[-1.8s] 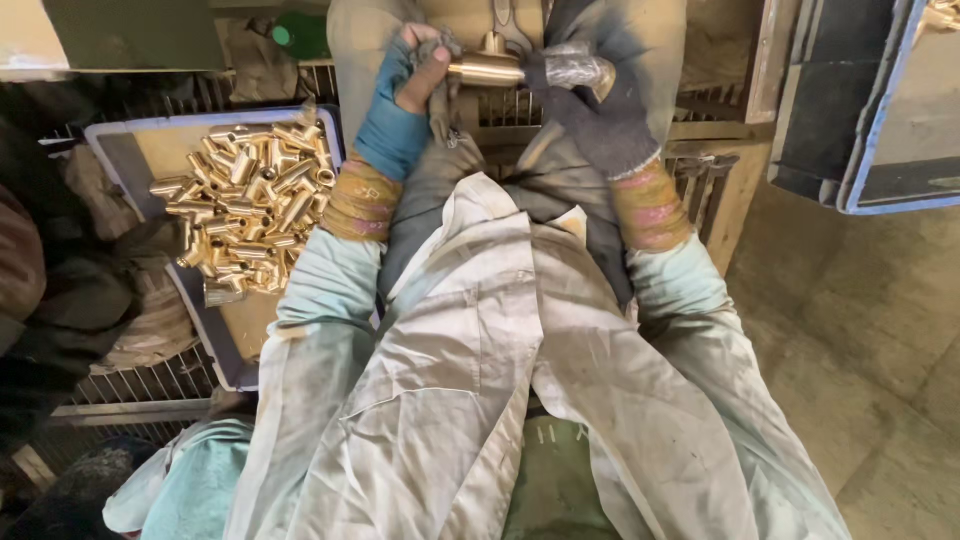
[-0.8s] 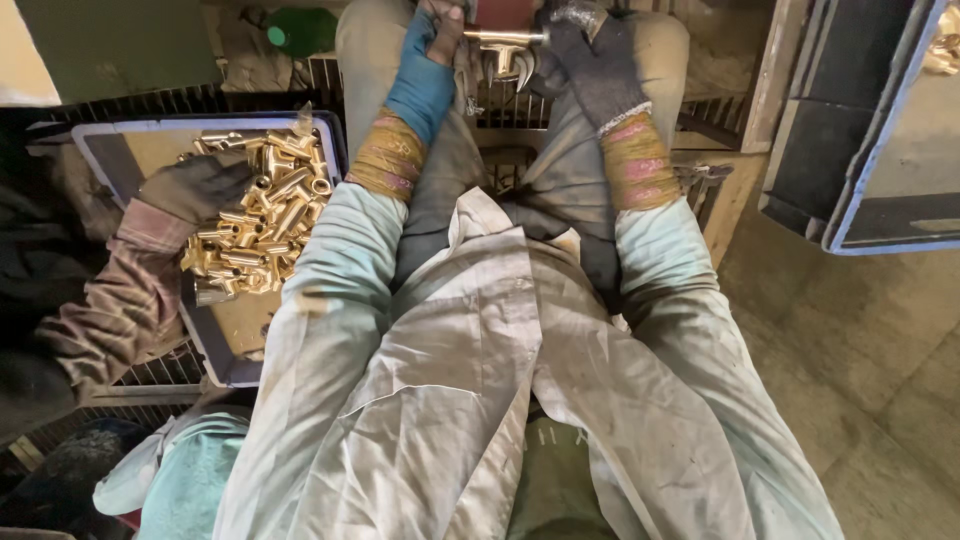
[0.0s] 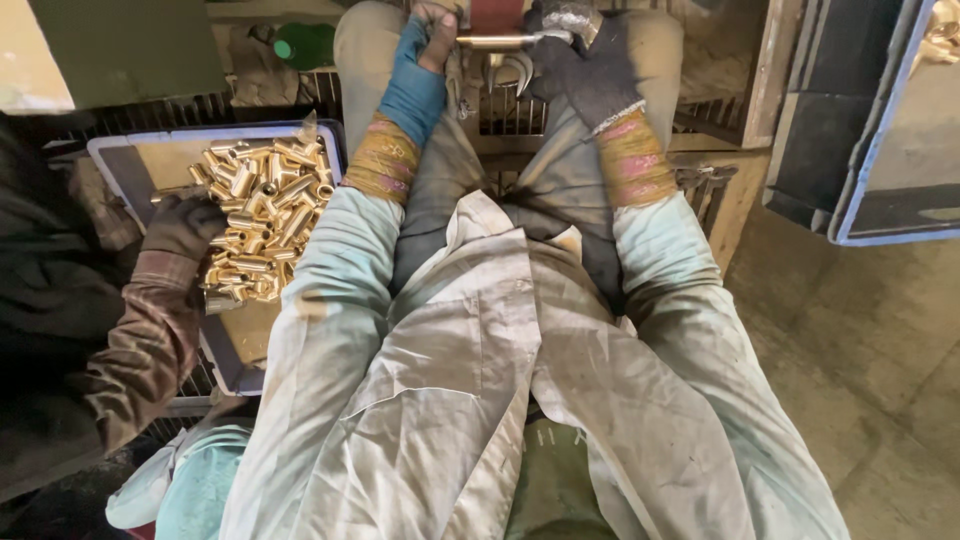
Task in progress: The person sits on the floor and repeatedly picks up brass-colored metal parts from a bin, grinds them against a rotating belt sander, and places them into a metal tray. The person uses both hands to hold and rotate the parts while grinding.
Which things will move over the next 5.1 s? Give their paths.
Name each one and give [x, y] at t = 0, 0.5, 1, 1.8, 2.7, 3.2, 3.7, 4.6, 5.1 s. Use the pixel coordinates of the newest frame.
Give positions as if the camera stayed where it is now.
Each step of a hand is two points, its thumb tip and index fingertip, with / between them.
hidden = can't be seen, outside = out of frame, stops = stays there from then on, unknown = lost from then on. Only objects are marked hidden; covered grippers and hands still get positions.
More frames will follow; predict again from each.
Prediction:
brass tee fitting: [492, 42] [491, 32] [493, 43] [237, 210] hidden hidden hidden hidden hidden
brass tee fitting: hidden hidden hidden hidden hidden hidden [811, 50] [500, 147] [499, 70]
steel holding rod: [546, 37] [530, 30] [522, 44] [548, 147] hidden hidden hidden [546, 156] [552, 74]
small gray rag: [456, 75] [450, 64] [452, 78] hidden [326, 132] [390, 102] [455, 134] [456, 152] [454, 95]
left hand: [451, 17]/[452, 23] [443, 8]/[450, 9] [448, 19]/[445, 23] [215, 202]/[193, 186] [337, 125]/[327, 116] [406, 107]/[399, 96] [456, 115]/[454, 100] [471, 133]/[463, 118] [459, 56]/[456, 54]
right hand: [547, 38]/[544, 26] [540, 36]/[538, 29] [535, 26]/[528, 41] [525, 163]/[524, 140] unknown

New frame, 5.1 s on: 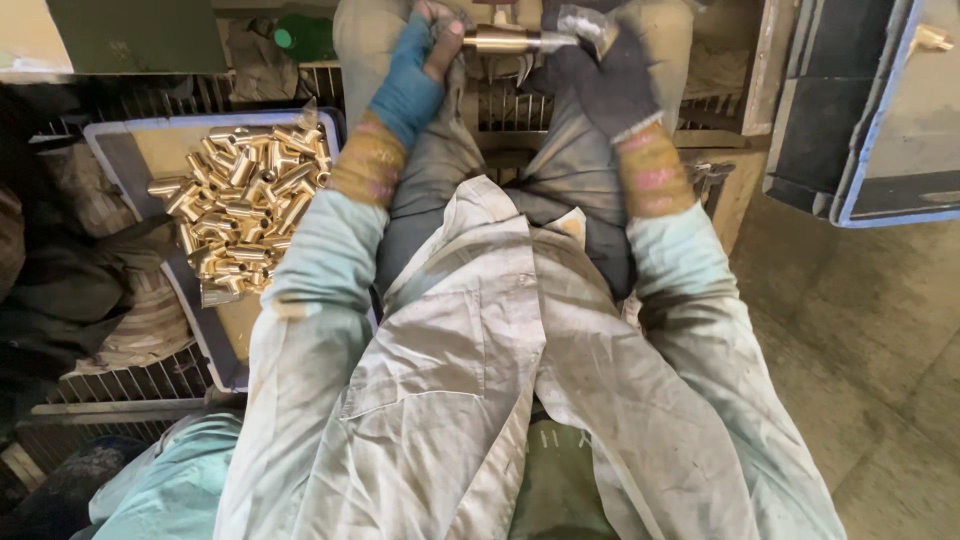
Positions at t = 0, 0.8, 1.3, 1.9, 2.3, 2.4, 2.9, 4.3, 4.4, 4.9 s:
brass tee fitting: [499, 39] [493, 25] [491, 16] [483, 20] [487, 10] [488, 11] [480, 16] [500, 13] [498, 15] [497, 25]
steel holding rod: [555, 40] [532, 19] [535, 15] [522, 15] [528, 8] [529, 4] [531, 5] [553, 16] [552, 16] [538, 18]
small gray rag: [453, 67] [458, 60] [452, 53] [447, 59] [448, 51] [449, 48] [443, 54] [456, 53] [457, 55] [461, 61]
left hand: [458, 25]/[455, 24] [449, 2]/outside outside outside/[441, 0] outside outside outside/[435, 5] outside outside outside
right hand: [561, 50]/[562, 22] [550, 1]/[537, 12] [548, 24]/[542, 8] [541, 5]/[533, 6] outside outside [538, 7]/outside [555, 23]/[559, 6] [549, 25]/[552, 12] [555, 2]/[549, 21]

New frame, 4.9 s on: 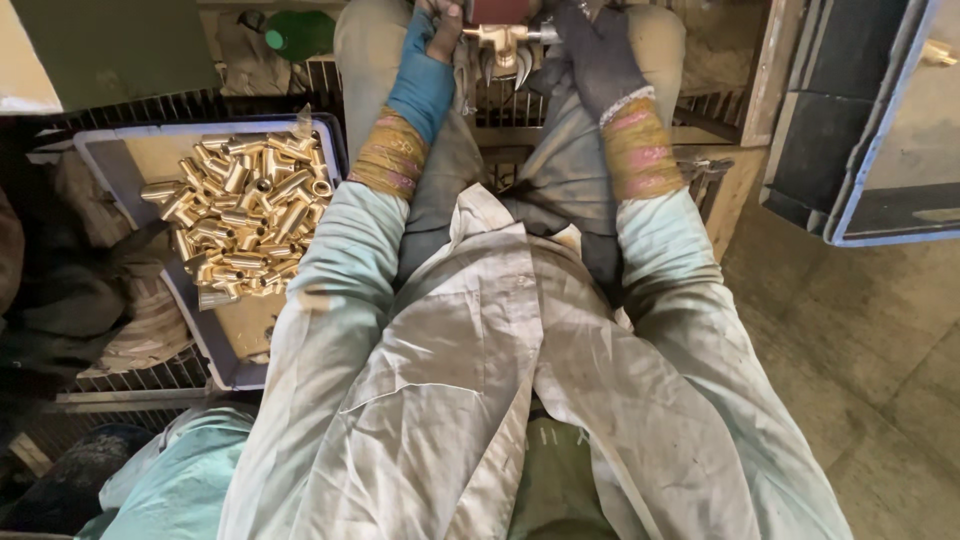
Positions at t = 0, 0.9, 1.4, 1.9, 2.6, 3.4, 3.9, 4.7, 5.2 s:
brass tee fitting: [502, 39] [501, 33] [491, 30] [494, 72] hidden hidden hidden hidden hidden
steel holding rod: [545, 35] [538, 32] [547, 28] [546, 90] [534, 171] [460, 134] [467, 127] [658, 200] hidden
small gray rag: [465, 72] [461, 69] [451, 66] [446, 54] hidden hidden hidden hidden hidden
left hand: [457, 10]/outside [455, 4]/[454, 9] [445, 3]/[443, 7] [471, 44]/[465, 28] [279, 283]/[268, 280] [331, 142]/[315, 129] [338, 135]/[329, 124] [363, 148]/[347, 134] [362, 144]/[350, 132]
right hand: [562, 19]/[555, 37] [555, 11]/[549, 33] [540, 31]/[534, 15] [523, 107]/[540, 72] [517, 189]/[517, 167] [467, 148]/[471, 134] [472, 138]/[476, 132] [681, 232]/[691, 179] unknown

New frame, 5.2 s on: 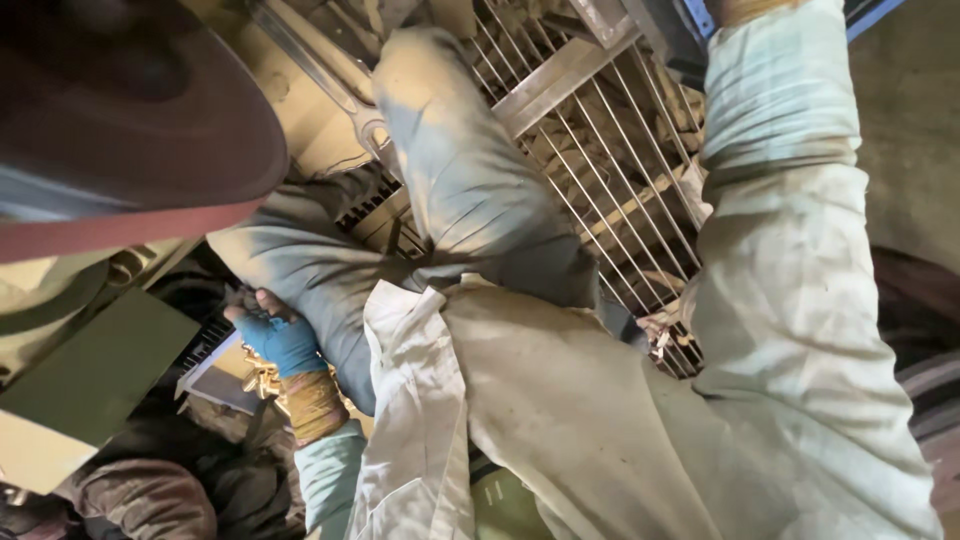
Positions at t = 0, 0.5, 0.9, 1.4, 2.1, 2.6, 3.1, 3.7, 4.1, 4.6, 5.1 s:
brass tee fitting: hidden hidden [408, 232] [320, 317] [328, 244] [297, 163] [303, 173] [293, 167] [288, 170] [294, 167] [282, 170]
steel holding rod: hidden hidden hidden [334, 331] [362, 221] [325, 134] [318, 152] [309, 151] [303, 152] [305, 149] [303, 140]
small gray rag: hidden [234, 302] [332, 272] [317, 316] [318, 270] [304, 202] [309, 204] [302, 198] [298, 204] [305, 198] [296, 209]
left hand: [261, 291]/[251, 287] [240, 292]/[227, 289] [305, 268]/[311, 247] [302, 302]/[302, 287] [295, 253]/[291, 244] [262, 178]/[264, 166] [262, 181]/[263, 164] [258, 175]/[256, 159] [254, 179]/[260, 177] [258, 175]/[260, 167] [251, 183]/[257, 184]

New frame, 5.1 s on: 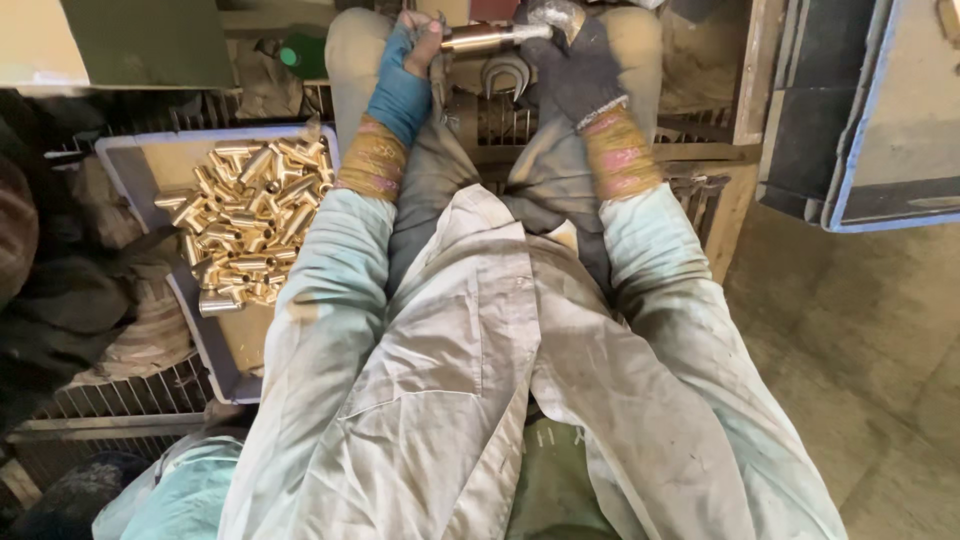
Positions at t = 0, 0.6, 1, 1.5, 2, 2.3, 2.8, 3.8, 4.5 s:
brass tee fitting: [477, 39] [478, 50] [486, 90] [497, 117] [493, 44] [494, 57] [498, 51] [487, 48] [475, 126]
steel holding rod: [528, 33] [514, 38] [538, 92] [555, 118] [545, 45] [528, 54] [534, 51] [520, 46] [514, 137]
small gray rag: [442, 81] [444, 88] [441, 117] [449, 141] [454, 82] [457, 90] [458, 80] [446, 81] [432, 101]
left hand: [435, 25]/[434, 31] [437, 28]/[434, 37] [436, 76]/[438, 75] [450, 111]/[444, 97] [449, 27]/[452, 17] [447, 35]/[451, 26] [450, 29]/[456, 20] [438, 27]/[440, 32] [455, 93]/[447, 79]
right hand: [530, 43]/[543, 21] [527, 7]/[525, 28] [541, 107]/[538, 82] [555, 123]/[549, 95] [546, 52]/[567, 34] [540, 48]/[532, 45] [547, 40]/[545, 42] [527, 61]/[527, 37] [499, 158]/[518, 135]

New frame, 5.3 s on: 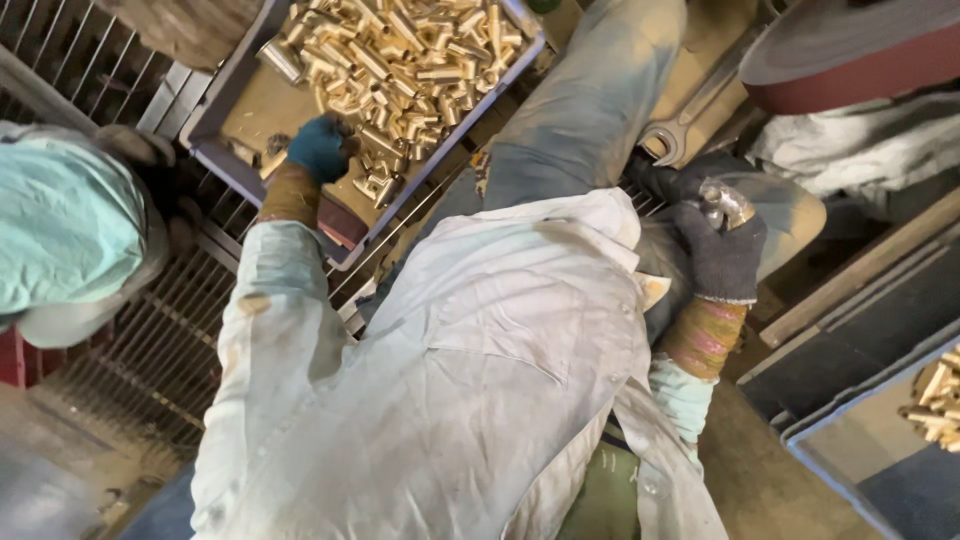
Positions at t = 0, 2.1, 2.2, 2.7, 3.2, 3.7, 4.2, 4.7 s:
brass tee fitting: hidden outside [889, 269] [742, 244] [741, 222] [753, 148] [747, 146] [743, 145]
steel holding rod: [713, 213] hidden hidden [772, 281] [786, 264] [782, 178] [787, 171] [780, 168]
small gray rag: hidden [737, 227] [765, 261] [697, 219] [690, 200] [705, 147] [689, 143] [691, 141]
left hand: [359, 145]/[349, 132] [757, 203]/[759, 197] [786, 232]/[786, 237] [729, 212]/[729, 199] [721, 193]/[720, 179] [744, 112]/[746, 108] [726, 101]/[727, 99] [730, 99]/[731, 96]
right hand: [684, 211]/[700, 194] outside [926, 327]/outside [756, 280]/[787, 256] [769, 272]/[806, 248] [779, 193]/[790, 204] [798, 181]/[790, 181] [805, 174]/[795, 177]

